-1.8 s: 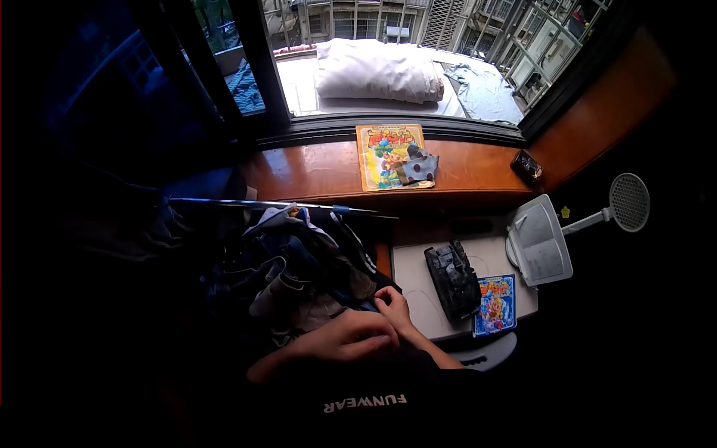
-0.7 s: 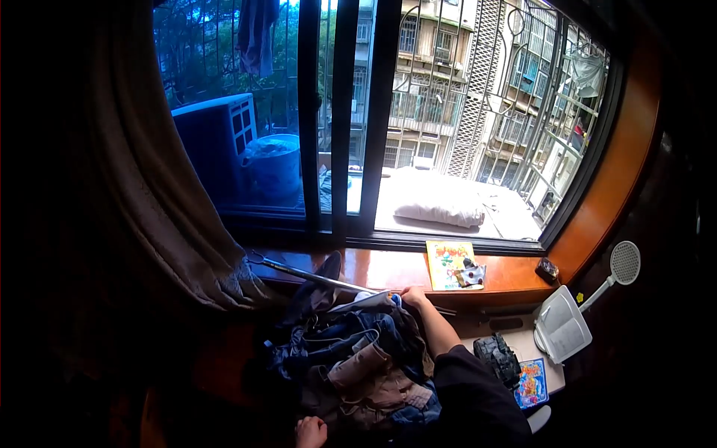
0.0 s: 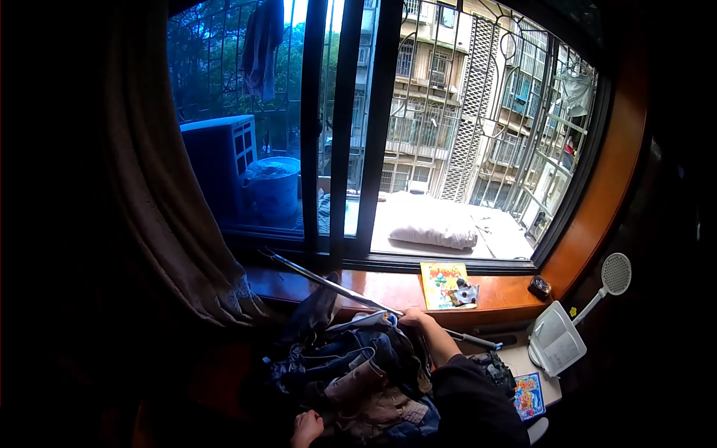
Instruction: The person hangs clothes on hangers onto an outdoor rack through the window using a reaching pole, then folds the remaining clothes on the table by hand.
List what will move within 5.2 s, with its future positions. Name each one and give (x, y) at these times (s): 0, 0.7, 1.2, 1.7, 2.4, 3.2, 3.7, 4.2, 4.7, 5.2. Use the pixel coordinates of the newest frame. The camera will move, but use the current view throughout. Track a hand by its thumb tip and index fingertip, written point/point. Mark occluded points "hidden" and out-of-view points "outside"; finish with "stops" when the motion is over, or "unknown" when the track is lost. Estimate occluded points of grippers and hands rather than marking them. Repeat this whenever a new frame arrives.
metal reaching pole with forked tip: (375, 306) (502, 291) (539, 382) (445, 346) (450, 357) (312, 337) (316, 338) (394, 306) (478, 200) (421, 101)
black garment on a hanger: (285, 370) (285, 370) (285, 370) (266, 368) (259, 362) (231, 249) (244, 261) (287, 196) (465, 83) (400, 18)
left hand: (321, 418)/(316, 417) (360, 427)/(359, 423) outside (297, 356)/(298, 355) (271, 305)/(272, 308) (246, 149)/(252, 157) (270, 136)/(277, 148) (354, 77)/(353, 74) (332, 214)/(336, 204) (318, 315)/(320, 312)
right hand: (399, 323)/(400, 320) (456, 386)/(455, 387) outside outside outside (318, 447)/outside (316, 447)/outside (342, 428)/(346, 434) (454, 265)/(454, 277) (410, 103)/(412, 120)

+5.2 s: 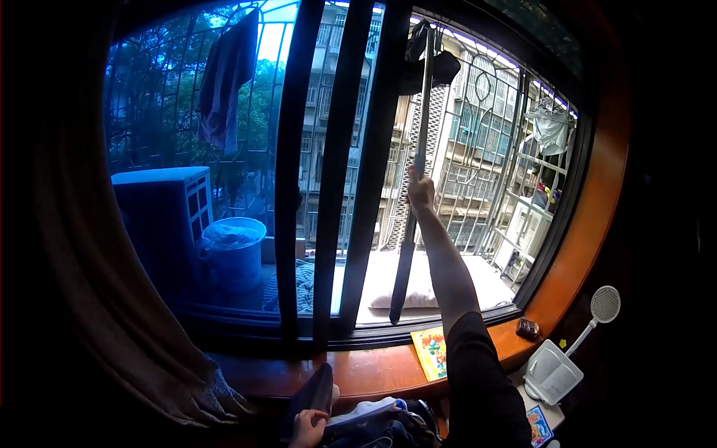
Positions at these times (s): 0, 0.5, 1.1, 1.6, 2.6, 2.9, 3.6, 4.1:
metal reaching pole with forked tip: (420, 162) (407, 167) (391, 172) (394, 147) (323, 94) (318, 97) (395, 156) (407, 141)
black garment on a hanger: (431, 62) hidden hidden (408, 60) stops
pink cloth with patterned side: (226, 84) (226, 84) (226, 84) (226, 84) (226, 84) (212, 97) (258, 94) (347, 97)

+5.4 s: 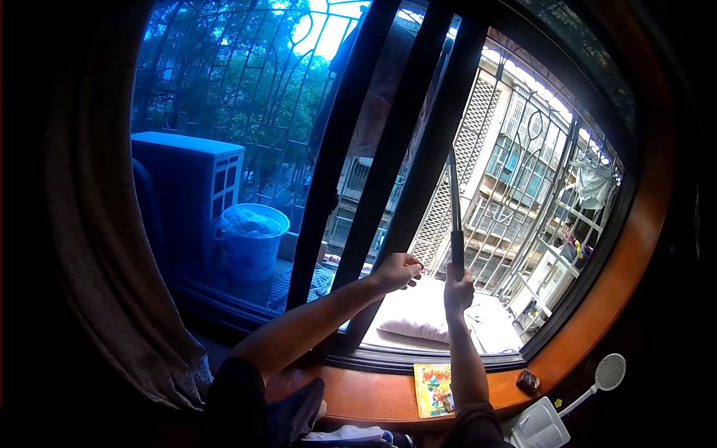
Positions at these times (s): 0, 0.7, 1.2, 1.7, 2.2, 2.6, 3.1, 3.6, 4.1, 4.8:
metal reaching pole with forked tip: (453, 162) (449, 167) (450, 167) (443, 182) (446, 234) (484, 278) (507, 385) (525, 433) (360, 443) outside
pink cloth with patterned side: (372, 90) (343, 79) (376, 88) (366, 121) (421, 166) (474, 225) (506, 418) hidden (263, 301) (153, 334)
copper wire hanger: hidden hidden hidden hidden hidden (471, 148) (528, 189) (588, 157) (311, 207) (92, 278)
left hand: (421, 267)/(421, 269) (409, 276)/(410, 280) (395, 274)/(399, 278) (386, 280)/(389, 285) (426, 314)/(428, 315) (443, 379)/(444, 375) (362, 444)/(370, 434) (441, 89)/(391, 69) (223, 48)/(221, 49) unknown
right hand: (450, 264)/(456, 274) (451, 279)/(457, 288) (445, 228)/(450, 239) (440, 262)/(440, 277) (440, 349)/(436, 362) (458, 397)/(450, 409) outside outside outside outside

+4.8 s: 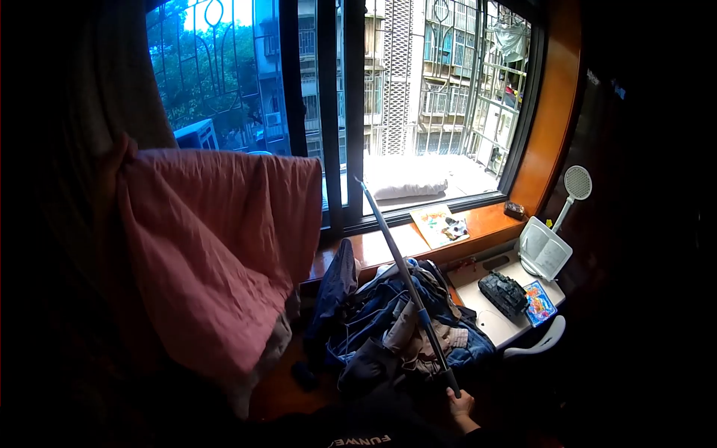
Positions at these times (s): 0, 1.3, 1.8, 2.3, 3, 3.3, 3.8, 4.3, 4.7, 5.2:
metal reaching pole with forked tip: (406, 274) (361, 284) stops
pink cloth with patterned side: (218, 258) (304, 411) (249, 403) (261, 363) (265, 326) (302, 240) (129, 298) (140, 378) (167, 418) (177, 416)
copper wire hanger: (218, 152) (314, 371) (291, 336) (335, 261) (322, 304) (476, 253) (456, 275) (279, 362) (274, 372) (276, 378)
left hand: (124, 134)/(131, 156) (217, 398)/(223, 411) (161, 338)/(183, 354) (177, 317)/(197, 307) (209, 217)/(211, 219) (170, 188)/(168, 197) (28, 239)/(25, 227) (73, 371)/(74, 374) (92, 413)/(95, 418) (102, 413)/(108, 422)
right hand: (447, 389)/(456, 399) (320, 334)/(314, 362) (339, 301)/(316, 323) (361, 235)/(349, 244) (307, 284)/(332, 304) (503, 242)/(489, 253) (474, 260)/(478, 285) (281, 343)/(280, 357) (286, 366)/(280, 378) (283, 365)/(283, 377)

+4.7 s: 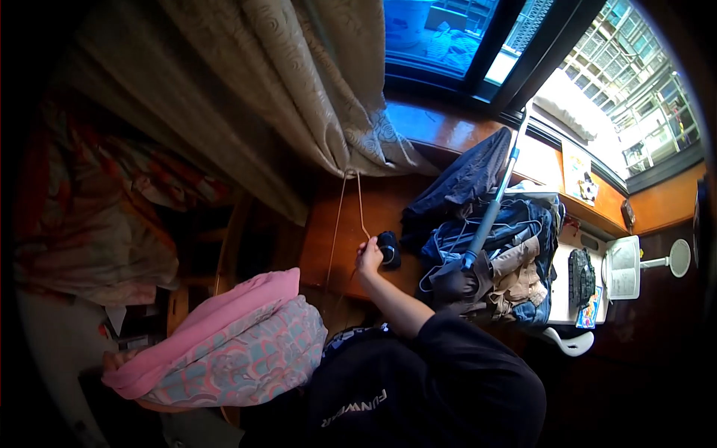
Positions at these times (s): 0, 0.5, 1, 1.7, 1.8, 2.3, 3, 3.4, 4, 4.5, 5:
metal reaching pole with forked tip: (504, 181) (504, 181) (504, 181) (504, 181) (504, 181) (504, 181) (504, 181) (500, 190) (557, 198) (575, 205) (584, 188)
pink cloth with patterned side: (224, 342) (241, 340) (278, 346) (510, 398) (467, 439) hidden hidden hidden hidden hidden hidden
copper wire hanger: (352, 233) (348, 237) (333, 227) stops
gray-blue garment on a hanger: (462, 181) (462, 181) (462, 181) (462, 181) (462, 181) (462, 181) (462, 181) (462, 181) (462, 181) (484, 164) (493, 141)
left hand: (101, 369)/(106, 375) (117, 368)/(127, 376) (150, 406)/(154, 401) (545, 408)/(552, 395) (511, 396)/(515, 389) (494, 386)/(496, 380) (451, 300)/(454, 293) (468, 258)/(460, 248) (509, 262)/(505, 258) (465, 150)/(467, 146) (477, 96)/(475, 92)
right hand: (376, 237)/(363, 249) (369, 231)/(360, 243) (373, 221)/(359, 222) (506, 433)/(511, 425) outside (444, 431)/(443, 430) (372, 229)/(353, 204) (506, 196)/(507, 193) (559, 223)/(560, 230) (555, 297)/(555, 308) (546, 291)/(548, 300)

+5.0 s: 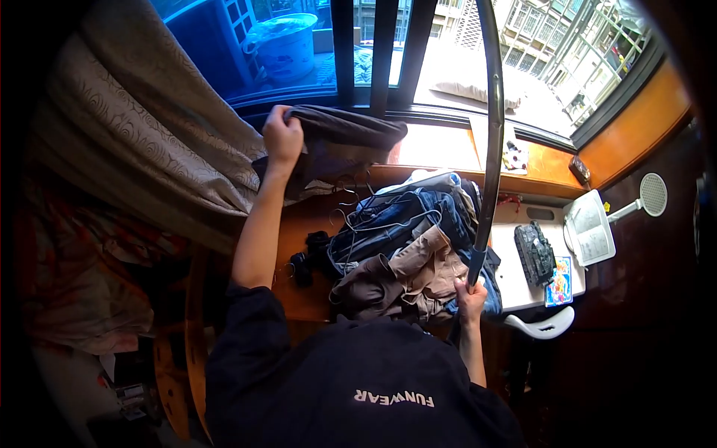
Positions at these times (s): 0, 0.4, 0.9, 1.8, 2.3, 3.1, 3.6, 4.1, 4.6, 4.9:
metal reaching pole with forked tip: (494, 157) (467, 154) (458, 135) (469, 142) (476, 160) (487, 114) (508, 124) (525, 123) (538, 70) outside
gray-blue garment on a hanger: (336, 146) (330, 152) (333, 155) (320, 176) (322, 185) outside (513, 32) (549, 45) outside hidden
left hand: (290, 115)/(290, 111) (291, 147)/(286, 143) (369, 174)/(366, 172) (370, 194)/(371, 189) (294, 190)/(291, 180) outside unknown
right hand: (457, 280)/(462, 291) (459, 284)/(467, 298) (452, 292)/(457, 301) (456, 302)/(460, 315) (460, 314)/(462, 324) (466, 286)/(471, 294) (486, 299)/(489, 303) (498, 270)/(495, 277) (549, 111)/(541, 127) outside/(532, 8)

